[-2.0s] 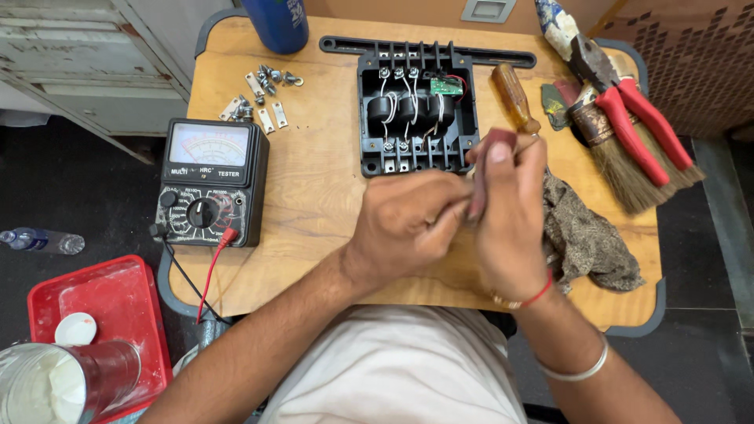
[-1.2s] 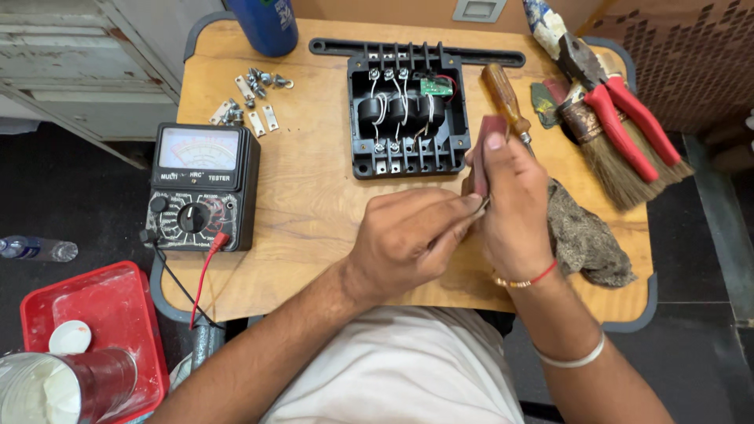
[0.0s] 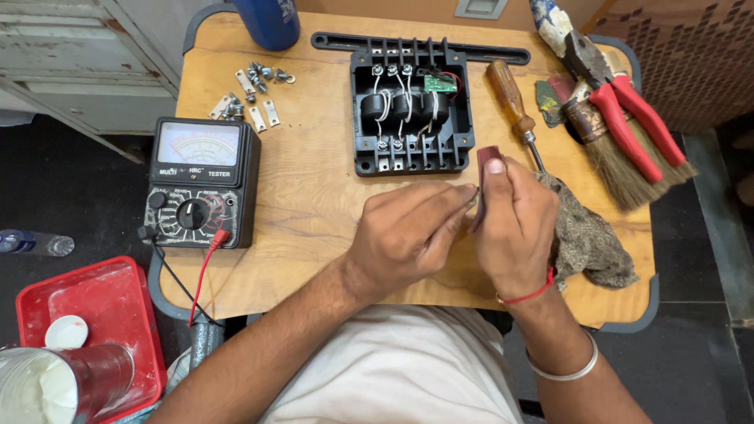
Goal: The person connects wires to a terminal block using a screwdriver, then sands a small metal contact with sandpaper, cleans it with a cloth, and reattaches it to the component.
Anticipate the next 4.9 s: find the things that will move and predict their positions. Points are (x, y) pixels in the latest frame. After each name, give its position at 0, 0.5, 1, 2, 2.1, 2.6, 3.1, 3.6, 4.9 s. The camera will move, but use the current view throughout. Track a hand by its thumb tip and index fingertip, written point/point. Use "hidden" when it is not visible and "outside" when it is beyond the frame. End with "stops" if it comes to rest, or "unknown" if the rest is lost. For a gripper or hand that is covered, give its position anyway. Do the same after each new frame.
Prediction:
maroon sandpaper piece: (483, 183) (481, 185) (469, 195) (486, 181) (488, 164) (475, 184) (470, 168) (473, 169) (499, 229)
small metal contact strip: (474, 197) hidden hidden hidden hidden hidden hidden hidden (454, 200)
left hand: (462, 208)/(468, 187) (451, 199)/(468, 178) (448, 193)/(463, 171) (464, 194)/(473, 175) (475, 210)/(481, 189) (462, 201)/(464, 190) (457, 203)/(466, 196) (461, 202)/(468, 193) (441, 207)/(449, 192)
right hand: (498, 162)/(485, 196) (498, 162)/(475, 188) (487, 176)/(463, 203) (505, 154)/(501, 158) (506, 137)/(507, 149) (493, 156)/(482, 169) (491, 138)/(477, 149) (495, 128)/(481, 151) (519, 192)/(543, 190)

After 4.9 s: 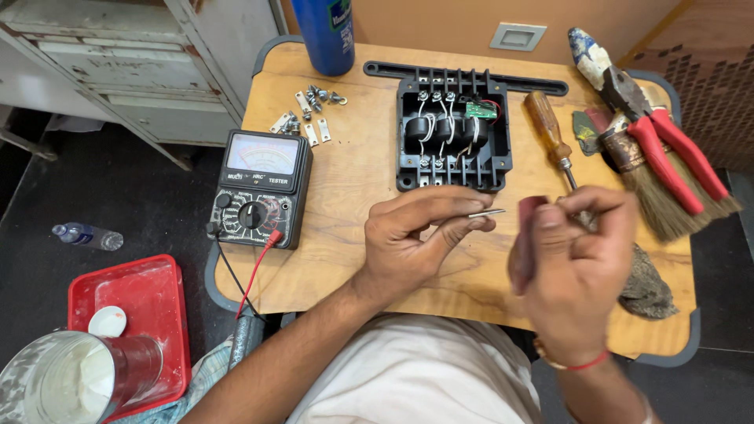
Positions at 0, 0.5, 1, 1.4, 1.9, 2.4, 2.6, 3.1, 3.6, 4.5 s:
maroon sandpaper piece: (525, 241) (492, 219) (487, 215) (488, 211) (499, 201) (528, 229) (541, 223) (505, 217) (498, 217) (510, 236)
small metal contact strip: (484, 213) (480, 213) (475, 210) (475, 209) (479, 211) (485, 211) (491, 215) (492, 211) (482, 212) (491, 228)
left hand: (472, 219)/(480, 205) (466, 209)/(469, 212) (466, 206)/(466, 211) (468, 203)/(469, 207) (472, 206)/(477, 209) (475, 209)/(476, 211) (477, 216)/(479, 219) (472, 214)/(482, 214) (470, 211)/(474, 211) (493, 213)/(479, 184)
right hand: (545, 209)/(567, 208) (507, 195)/(529, 206) (502, 193)/(527, 200) (498, 198)/(528, 205) (498, 199)/(532, 208) (512, 193)/(544, 208) (523, 180)/(558, 193) (521, 184)/(547, 194) (511, 187)/(534, 192) (506, 208)/(491, 195)

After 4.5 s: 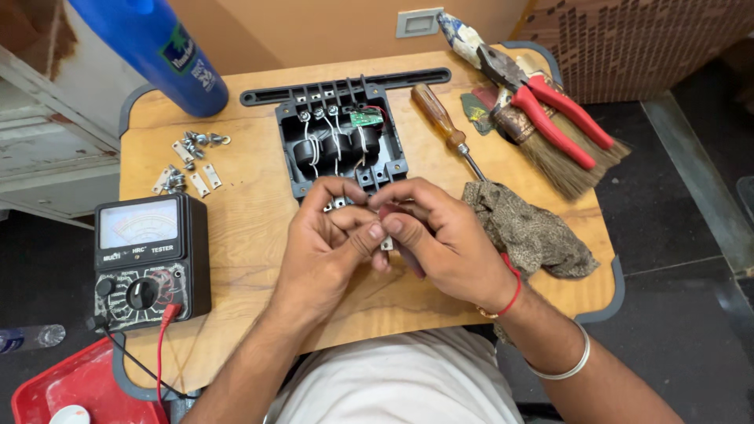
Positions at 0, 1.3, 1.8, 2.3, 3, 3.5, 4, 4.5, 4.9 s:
maroon sandpaper piece: (404, 245) (387, 247) (387, 241) (393, 244) (401, 212) (399, 225) (403, 216) (408, 212) (405, 224)
small metal contact strip: (385, 240) (376, 219) (379, 212) hidden hidden (382, 215) stops
left hand: (381, 226)/(365, 198) (374, 227)/(380, 230) (370, 220)/(377, 227) (382, 231)/(384, 243) (375, 221)/(384, 229) (372, 221)/(379, 227) (375, 223)/(381, 228) (381, 226)/(385, 231) (379, 222)/(387, 241)
right hand: (390, 219)/(378, 207) (383, 209)/(393, 224) (385, 213)/(387, 216) (390, 202)/(396, 230) (401, 203)/(397, 226) (398, 217)/(395, 227) (394, 214)/(395, 224) (393, 206)/(395, 230) (399, 202)/(409, 240)

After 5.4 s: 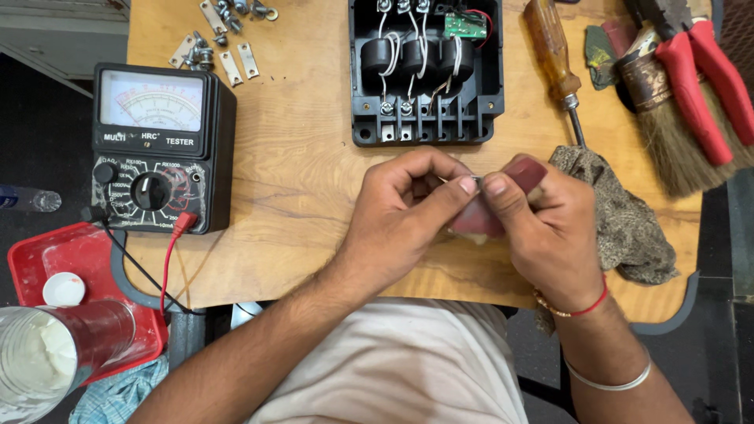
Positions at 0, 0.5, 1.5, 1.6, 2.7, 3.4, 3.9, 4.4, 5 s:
maroon sandpaper piece: (495, 198) (602, 129) (509, 177) (498, 182) (520, 189) (540, 186) (570, 244) (539, 217) (514, 213)
small metal contact strip: (476, 180) (460, 158) (487, 186) (480, 187) (498, 191) (509, 217) (519, 231) (504, 200) (502, 228)
left hand: (467, 186)/(467, 190) (433, 151)/(433, 160) (467, 195)/(475, 188) (472, 195)/(483, 186) (480, 204)/(486, 198) (490, 235)/(497, 228) (481, 245)/(470, 234) (494, 229)/(512, 193) (489, 231)/(506, 213)
right hand: (492, 180)/(487, 209) (568, 158)/(592, 144) (522, 158)/(555, 163) (511, 166)/(547, 172) (530, 163)/(562, 189) (564, 170)/(592, 183) (599, 230)/(557, 156) (554, 202)/(546, 190) (549, 182)/(563, 159)

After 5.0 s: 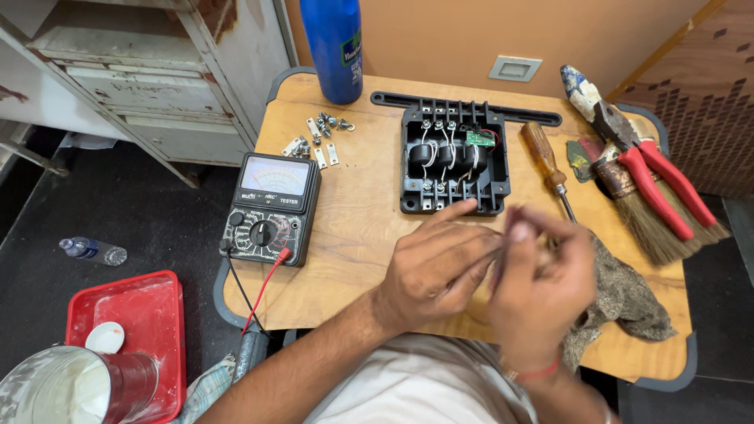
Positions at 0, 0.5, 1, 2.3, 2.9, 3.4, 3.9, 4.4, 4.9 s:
maroon sandpaper piece: (504, 247) (478, 239) (475, 249) (500, 221) (603, 277) (624, 250) (533, 246) (495, 224) (486, 249)
small metal contact strip: (495, 250) hidden hidden (473, 231) (498, 263) (471, 248) (488, 226) (481, 221) hidden
left hand: (488, 254)/(495, 239) (469, 233)/(475, 221) (470, 236)/(472, 222) (461, 235)/(470, 223) (496, 269)/(500, 255) (470, 250)/(482, 247) (479, 238)/(490, 228) (469, 225)/(491, 223) (474, 236)/(483, 225)
right hand: (524, 227)/(531, 214) (492, 221)/(502, 210) (489, 228)/(496, 220) (511, 193)/(516, 194) (626, 241)/(598, 246) (675, 213)/(627, 224) (554, 217)/(562, 219) (507, 196)/(518, 205) (497, 220)/(516, 233)

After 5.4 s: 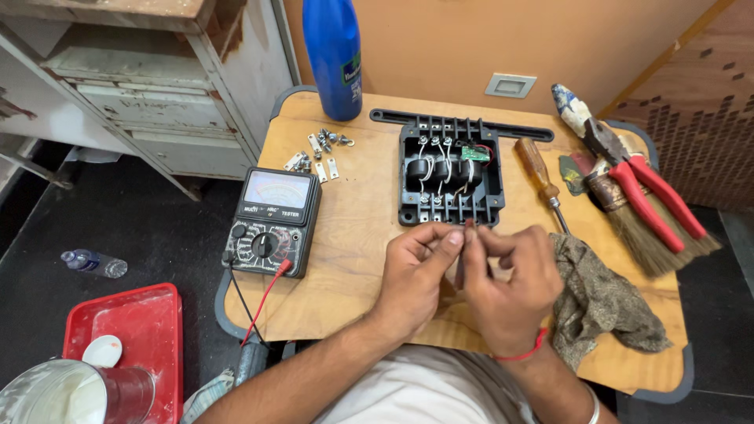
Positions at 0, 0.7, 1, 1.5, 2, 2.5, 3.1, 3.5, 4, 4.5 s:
maroon sandpaper piece: (464, 253) (508, 290) (482, 286) (501, 237) (500, 245) (561, 207) (533, 260) (512, 264) (519, 255) (522, 236)
small metal contact strip: hidden (487, 247) (474, 231) (492, 245) (494, 241) (503, 230) (528, 255) (506, 241) (515, 256) (534, 305)
left hand: (458, 237)/(472, 241) (476, 247)/(482, 249) (470, 243)/(477, 229) (484, 257)/(490, 245) (485, 250)/(497, 235) (490, 239)/(502, 228) (516, 261)/(526, 248) (503, 251)/(502, 246) (510, 267)/(510, 253) (526, 320)/(524, 302)
right hand: (470, 228)/(487, 239) (510, 261)/(511, 243) (485, 250)/(485, 239) (512, 203)/(528, 212) (509, 211)/(522, 221) (568, 169)/(572, 172) (547, 223)/(553, 221) (522, 227)/(525, 229) (528, 217)/(528, 220) (527, 204)/(530, 209)

